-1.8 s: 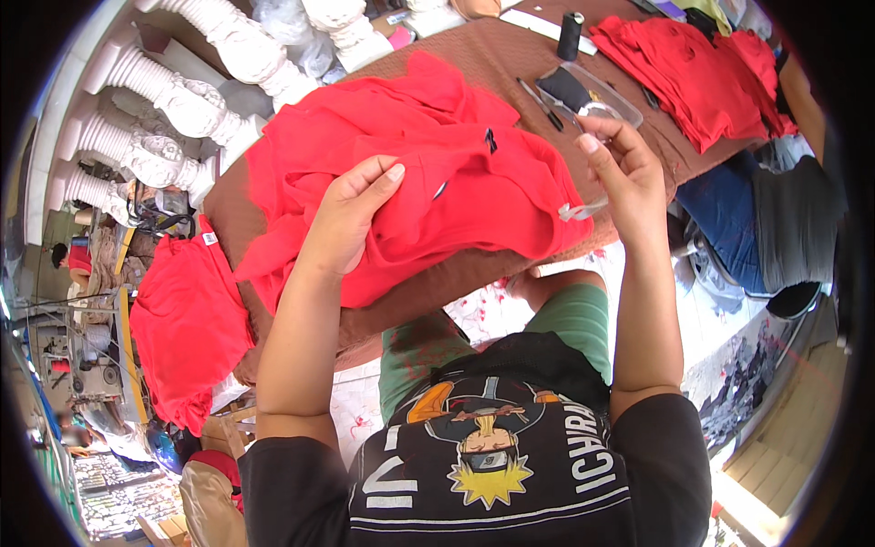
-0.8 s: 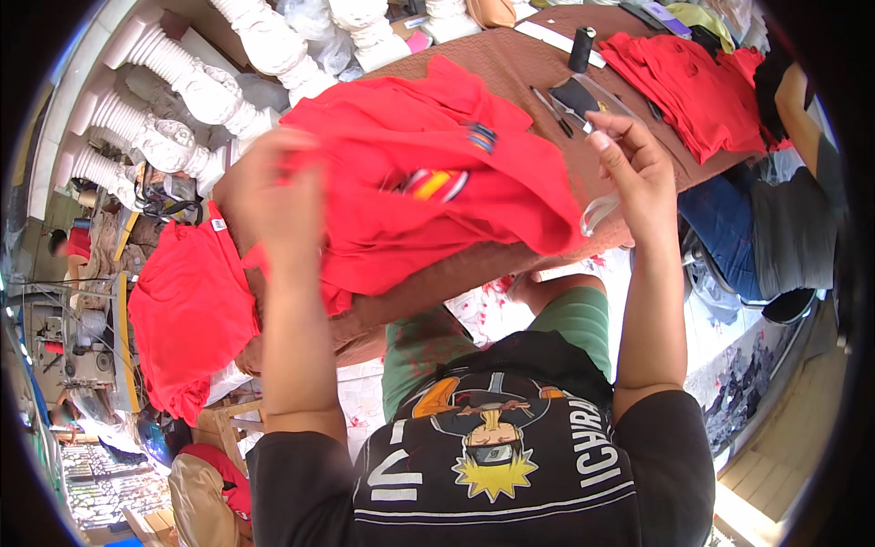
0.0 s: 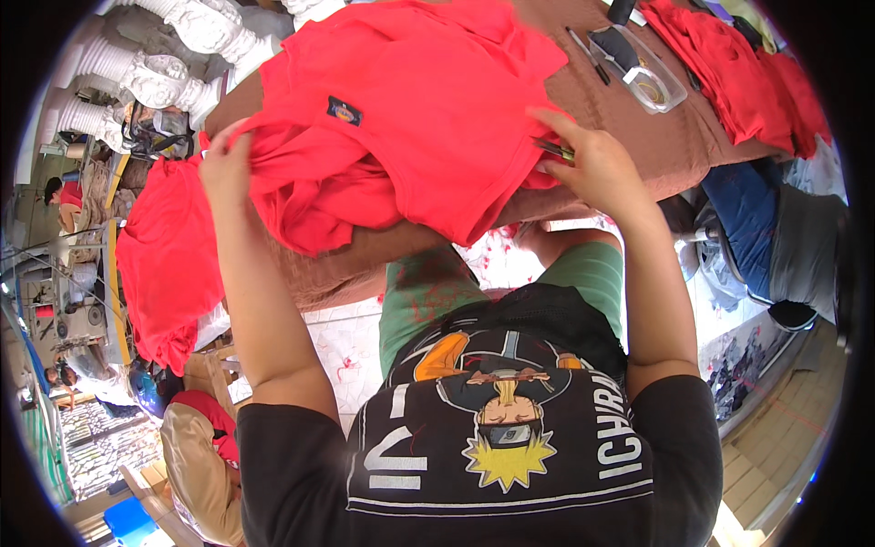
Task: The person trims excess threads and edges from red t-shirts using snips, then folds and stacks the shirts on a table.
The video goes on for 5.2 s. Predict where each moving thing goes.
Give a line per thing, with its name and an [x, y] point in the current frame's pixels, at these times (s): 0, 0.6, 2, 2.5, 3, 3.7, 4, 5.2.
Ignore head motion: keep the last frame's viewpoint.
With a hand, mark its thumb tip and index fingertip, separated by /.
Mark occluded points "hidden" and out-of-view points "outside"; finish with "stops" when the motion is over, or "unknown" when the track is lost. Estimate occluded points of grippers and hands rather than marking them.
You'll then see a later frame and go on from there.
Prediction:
red t-shirt: [396, 137] [305, 19] [346, 40] [414, 98] [402, 46] [393, 149] [416, 147] [381, 154]
thread snips with ribbon: [554, 149] outside [674, 18] hidden [740, 127] [629, 146] [589, 156] [611, 152]
left hand: [235, 129]/[228, 120] [98, 98]/[141, 70] [109, 122]/[122, 101] [140, 62]/[150, 57] [170, 222]/[180, 199] [258, 213]/[265, 210] [286, 218]/[270, 212] [233, 86]/[284, 60]
right hand: [550, 161]/[539, 125] outside [652, 6]/[645, 15] unknown

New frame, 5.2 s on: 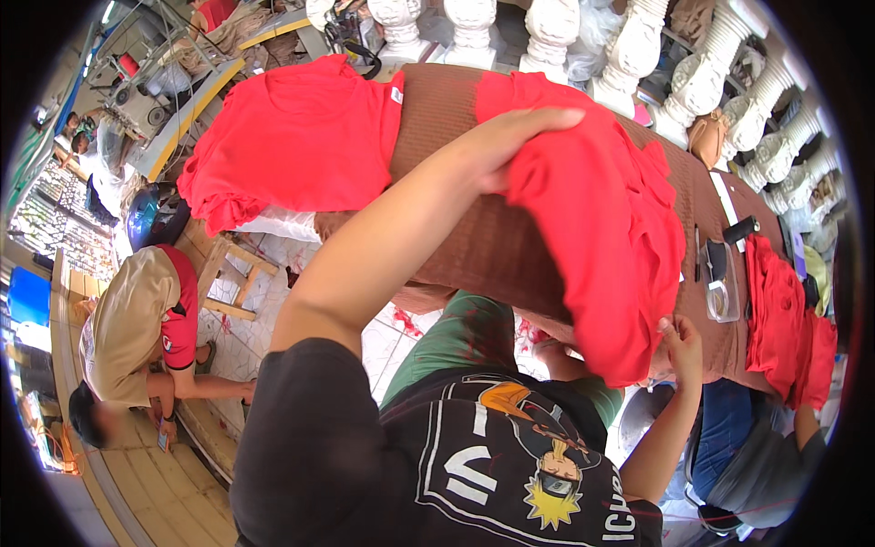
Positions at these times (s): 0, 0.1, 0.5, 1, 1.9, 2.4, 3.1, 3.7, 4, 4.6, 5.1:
red t-shirt: [602, 239] [602, 220] [345, 68] [320, 131] stops
red t-shirt: [517, 93] [517, 93] [517, 93] [517, 93] [628, 182] [752, 152] [659, 211] [636, 234] [638, 242] [642, 234] [627, 227]
thread snips with ribbon: [674, 328] [686, 320] [699, 298] [695, 281] [666, 294] [795, 250] [762, 191] [684, 323] [696, 328] [677, 317] [741, 350]
left hand: [576, 114]/[590, 124] [583, 62]/[596, 83] [208, 14]/outside [320, 64]/[307, 56] [534, 107]/[524, 111] unknown
right hand: [662, 322]/[663, 320] [674, 309]/[674, 310] [685, 289]/[686, 284] [692, 282]/[698, 271] [659, 287]/[653, 291] [790, 227]/[778, 240] [766, 198]/[772, 181] [675, 315]/[672, 311] [685, 319]/[683, 313] [662, 307]/[669, 301] [735, 330]/[733, 328]

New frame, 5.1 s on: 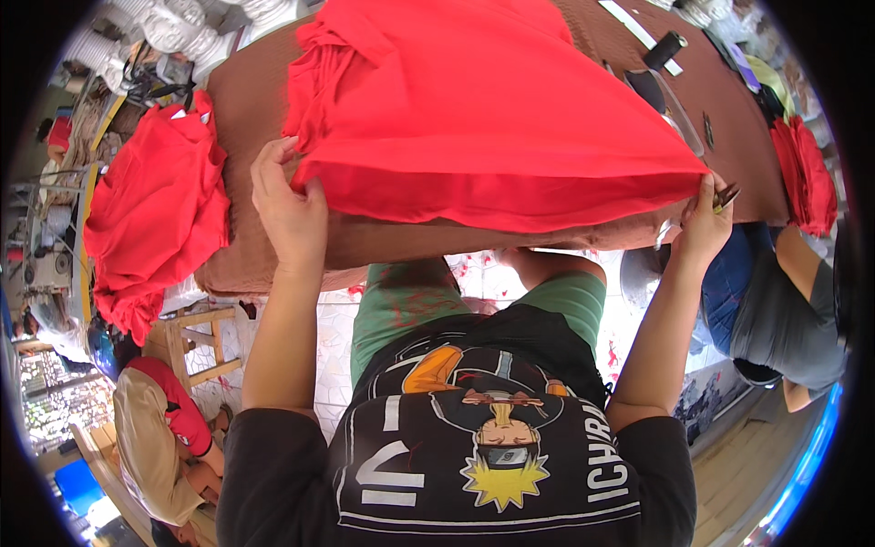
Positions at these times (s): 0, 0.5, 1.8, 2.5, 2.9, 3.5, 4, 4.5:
red t-shirt: [479, 109] [468, 131] [479, 121] [456, 106] [456, 106] [456, 106] [441, 95] [445, 91]
thread snips with ribbon: [723, 198] [720, 194] [594, 139] [673, 107] [692, 166] [678, 188] [668, 187] [638, 166]
left hand: [311, 179]/[295, 140] [345, 210]/[344, 181] [387, 139]/[382, 139] [256, 143]/[244, 128] [542, 208]/[552, 189] [531, 225]/[538, 202] [535, 154]/[541, 148] [519, 135]/[534, 134]
right hand: [707, 176]/[704, 173] [698, 171]/[700, 165] [565, 129]/[574, 136] [660, 92]/[670, 84] [670, 154]/[668, 151] [655, 189]/[655, 168] [646, 185]/[646, 161] [627, 161]/[615, 154]

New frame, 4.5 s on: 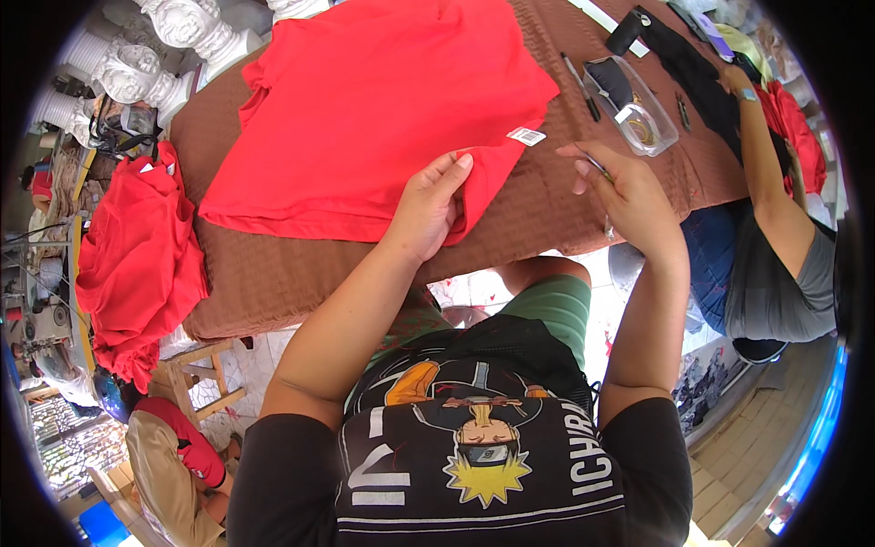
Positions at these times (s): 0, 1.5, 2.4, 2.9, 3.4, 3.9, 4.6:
red t-shirt: [383, 120] [300, 133] outside [376, 132] [395, 152] [394, 148] [380, 143]
thread snips with ribbon: [597, 167] [449, 86] hidden [536, 176] [526, 206] [544, 212] [501, 264]
left hand: [465, 154]/[483, 148] [66, 427]/[81, 420] unknown
right hand: [584, 164]/[571, 157] [433, 95]/[418, 76] unknown

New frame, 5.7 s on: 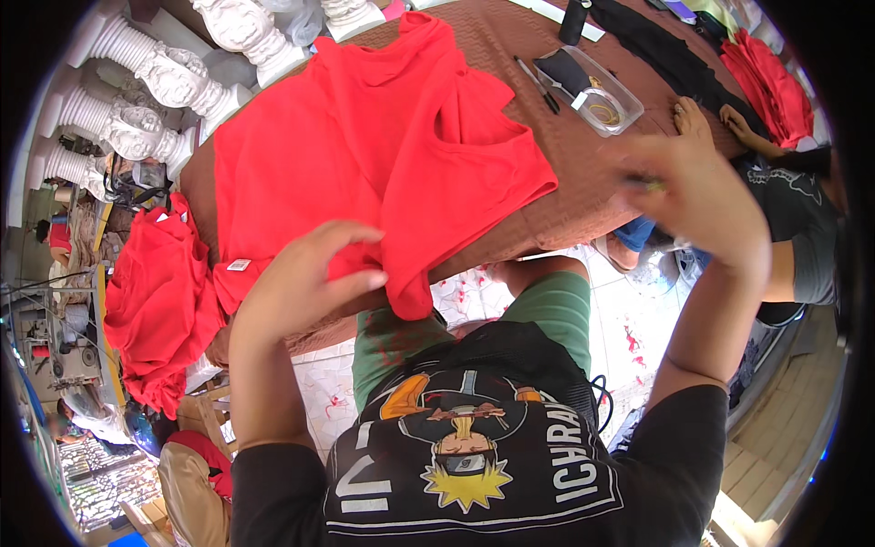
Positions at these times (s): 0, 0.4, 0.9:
red t-shirt: [376, 171] [382, 153] [364, 151]
thread snips with ribbon: [644, 182] [641, 189] [529, 158]
left hand: [385, 271]/[382, 237] [529, 160]/[517, 137] [492, 161]/[489, 146]
right hand: [632, 207]/[615, 165] [623, 195]/[620, 164] [509, 163]/[510, 148]

